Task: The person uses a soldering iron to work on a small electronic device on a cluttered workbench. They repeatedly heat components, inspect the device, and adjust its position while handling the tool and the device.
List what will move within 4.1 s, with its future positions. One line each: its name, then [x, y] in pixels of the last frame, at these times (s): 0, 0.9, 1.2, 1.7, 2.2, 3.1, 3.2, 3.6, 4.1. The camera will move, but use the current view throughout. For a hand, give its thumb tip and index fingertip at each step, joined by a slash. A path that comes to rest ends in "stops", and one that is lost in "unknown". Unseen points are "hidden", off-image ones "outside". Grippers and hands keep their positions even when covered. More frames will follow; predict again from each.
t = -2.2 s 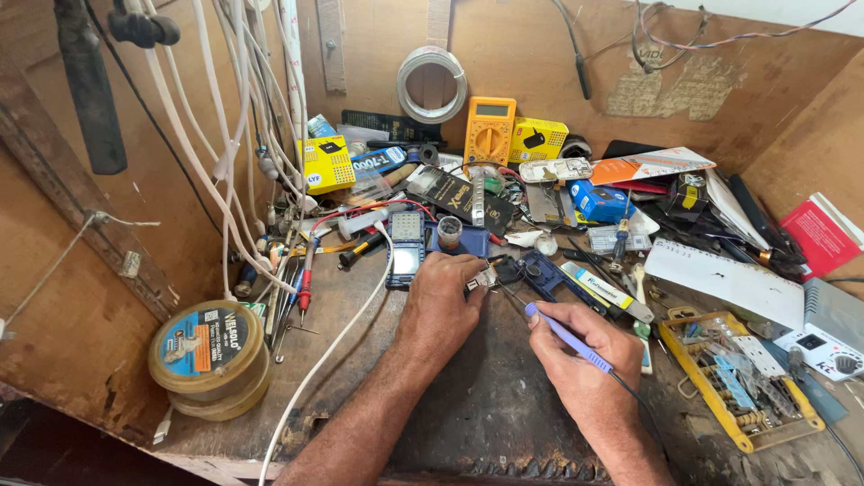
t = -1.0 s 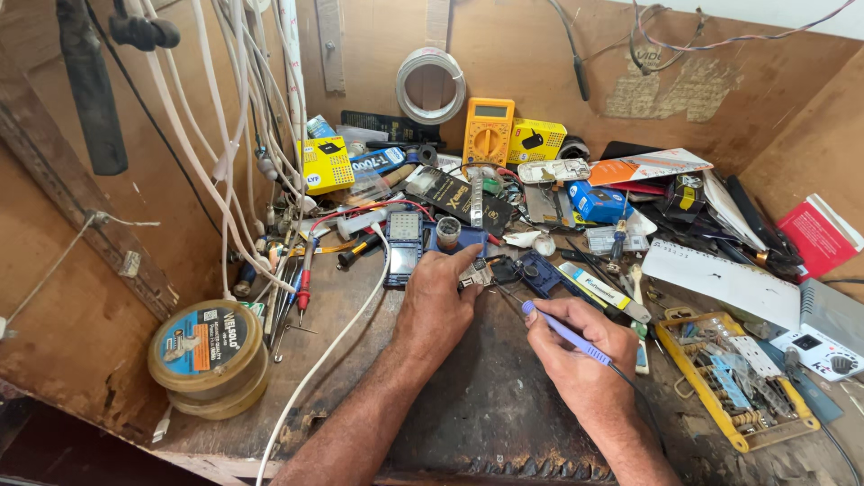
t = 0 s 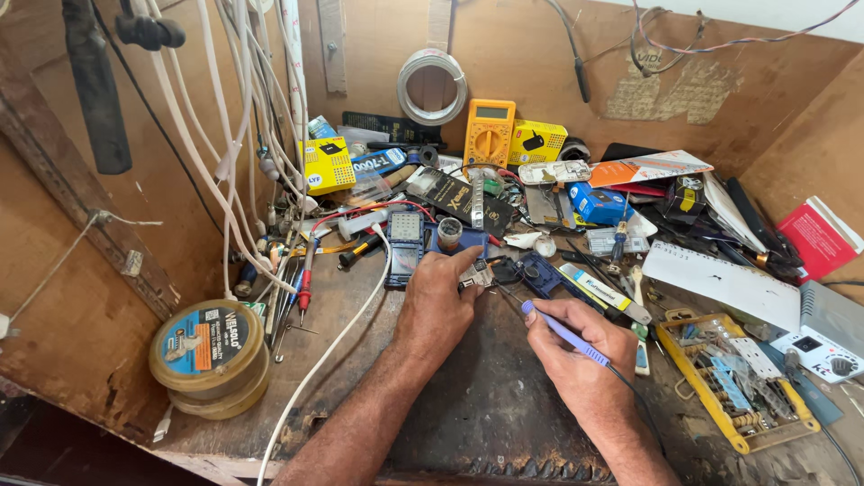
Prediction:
purple-handled soldering iron: [562, 329] [563, 331] [563, 330] [561, 328] [569, 333] [621, 324] [625, 324] [636, 324] [656, 323]
left hand: [479, 291]/[477, 247] [480, 289]/[477, 247] [479, 290]/[478, 247] [480, 289]/[478, 246] [481, 289]/[478, 243] [526, 288]/[527, 264] [539, 278]/[545, 251] [536, 262]/[550, 248] [562, 229]/[562, 210]
right hand: [532, 318]/[536, 306] [534, 318]/[537, 305] [533, 319]/[538, 307] [534, 315]/[537, 303] [541, 318]/[545, 309] [603, 296]/[612, 294] [605, 296]/[615, 294] [614, 293]/[624, 290] [640, 291]/[653, 288]

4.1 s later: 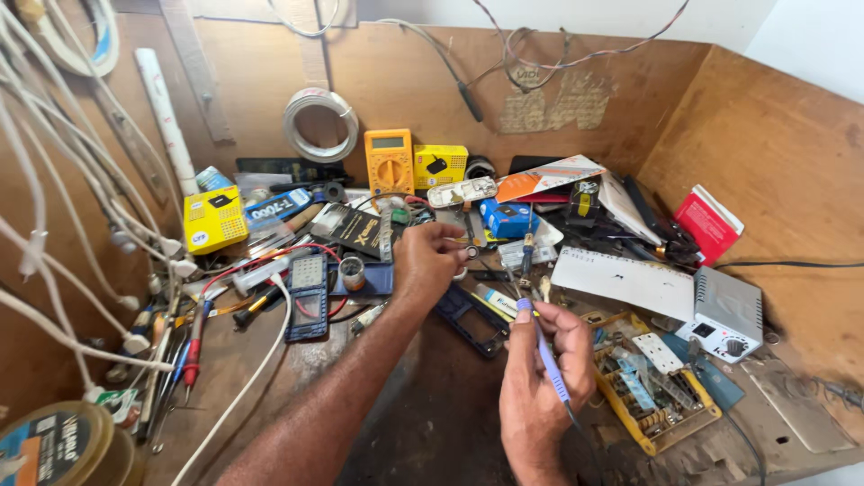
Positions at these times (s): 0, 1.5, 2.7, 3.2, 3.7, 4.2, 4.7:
purple-handled soldering iron: [543, 344] [567, 345] [470, 332] [476, 351] [468, 353] stops
phone circuit board with screen: [370, 319] [370, 319] [387, 317] [379, 320] stops
left hand: [462, 253]/[461, 233] [502, 275]/[499, 246] [378, 340]/[369, 300] [369, 342]/[358, 296] stops
right hand: [523, 314]/[537, 309] [547, 320]/[559, 309] [445, 327]/[446, 309] [442, 343]/[447, 339] [436, 347]/[438, 342] stops

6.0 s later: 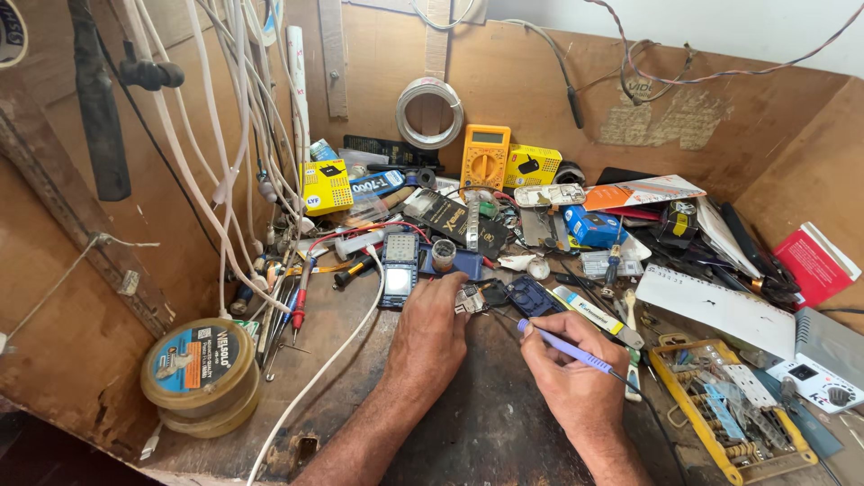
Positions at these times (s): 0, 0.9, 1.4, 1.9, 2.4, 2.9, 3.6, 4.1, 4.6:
purple-handled soldering iron: [559, 344] outside outside outside outside stops
phone circuit board with screen: [474, 298] [475, 302] [475, 302] [475, 302] [475, 302] [477, 300] [483, 295] [503, 297] [507, 326]
dark blue phone housing: [533, 298] [533, 298] [533, 298] [533, 298] [533, 298] [535, 297] [526, 302] [508, 324] [508, 338]
left hand: [462, 316]/[460, 276] [644, 351]/[632, 296] [851, 448]/[847, 368] [811, 440]/[816, 385] [588, 332]/[585, 304] [465, 316]/[451, 295] [470, 294]/[460, 288] [496, 310]/[489, 303] [519, 362]/[498, 304]
right hand: [528, 331]/[532, 326] [793, 371]/[793, 364] outside outside [863, 409]/[843, 428] [543, 319]/[564, 295] [535, 317]/[558, 309] [534, 326]/[540, 314] [546, 326]/[545, 311]

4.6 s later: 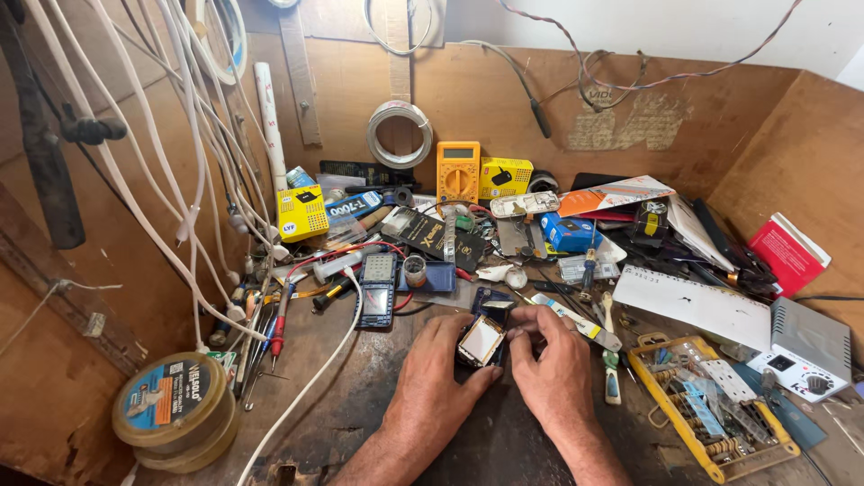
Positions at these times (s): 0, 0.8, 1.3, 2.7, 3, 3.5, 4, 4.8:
phone circuit board with screen: [482, 337] [483, 326] [482, 325] [484, 332] [489, 325] [488, 325] [496, 321] [469, 326]
dark blue phone housing: [489, 348] [485, 318] [482, 318] [479, 324] [480, 321] [479, 320] [482, 297] [465, 305]
left hand: [492, 373]/[468, 317] [477, 361]/[464, 324] [463, 358]/[462, 320] [462, 350]/[459, 317] [462, 348]/[461, 319] [463, 348]/[459, 319] [515, 351]/[469, 297] [465, 352]/[446, 312]
right hand: [519, 334]/[518, 319] [504, 325]/[498, 287] [485, 328]/[488, 298] [504, 333]/[491, 297] [502, 320]/[495, 278] [511, 317]/[510, 288] [523, 311]/[532, 290] [514, 312]/[522, 301]

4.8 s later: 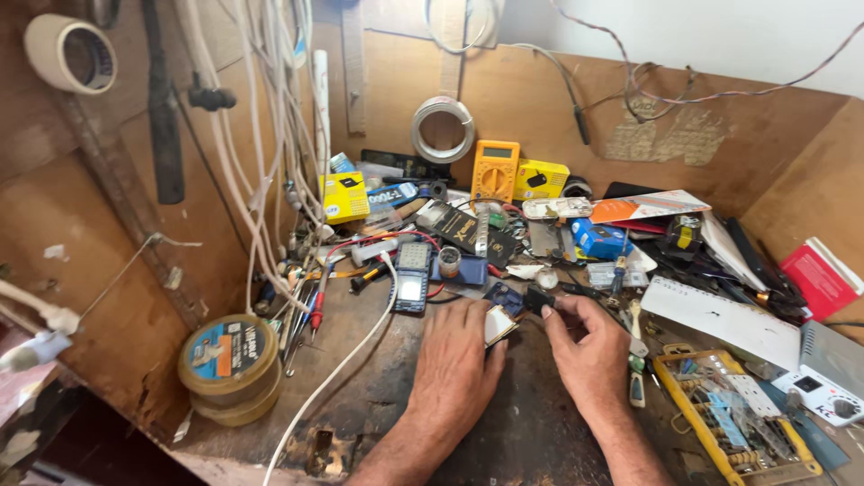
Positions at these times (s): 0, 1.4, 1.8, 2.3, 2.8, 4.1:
phone circuit board with screen: [502, 321] [487, 318] [487, 324] [488, 325] [489, 327] [478, 322]
dark blue phone housing: [505, 298] [489, 304] [495, 338] [494, 341] [495, 340] [483, 335]
left hand: [501, 345]/[486, 304] [490, 339]/[473, 304] [495, 349]/[473, 315] [492, 352]/[473, 315] [492, 351]/[474, 318] [476, 342]/[455, 302]
right hand: [548, 312]/[557, 302] [504, 312]/[502, 293] [496, 316]/[495, 295] [492, 310]/[503, 287] [491, 299]/[500, 286] [508, 310]/[508, 295]

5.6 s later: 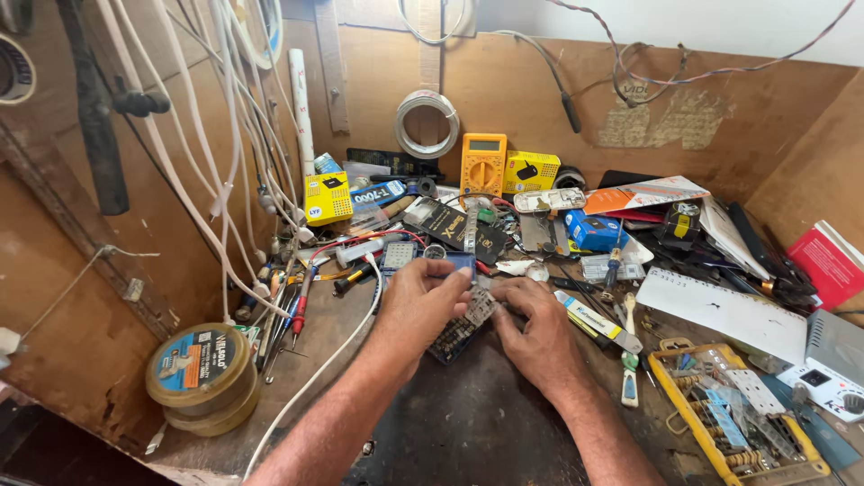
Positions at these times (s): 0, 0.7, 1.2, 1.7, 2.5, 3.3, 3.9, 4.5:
phone circuit board with screen: [463, 321] [458, 318] [455, 318] [442, 331] [479, 304] [469, 298] [467, 315] [467, 316]
dark blue phone housing: [466, 339] [457, 339] [449, 345] [444, 323] hidden [480, 283] [490, 294] [510, 292]
left hand: [466, 272]/[456, 272] [438, 334]/[423, 303] [450, 356]/[425, 307] [448, 359]/[425, 306] [482, 322]/[462, 295] [471, 296]/[469, 273] [464, 304]/[473, 288] [467, 310]/[473, 291]
right hand: [497, 309]/[491, 293] [489, 296]/[495, 278] [481, 309]/[485, 275] [457, 329]/[454, 293] [531, 276]/[525, 271] [486, 315]/[487, 288] [504, 299]/[501, 278] [520, 288]/[519, 270]

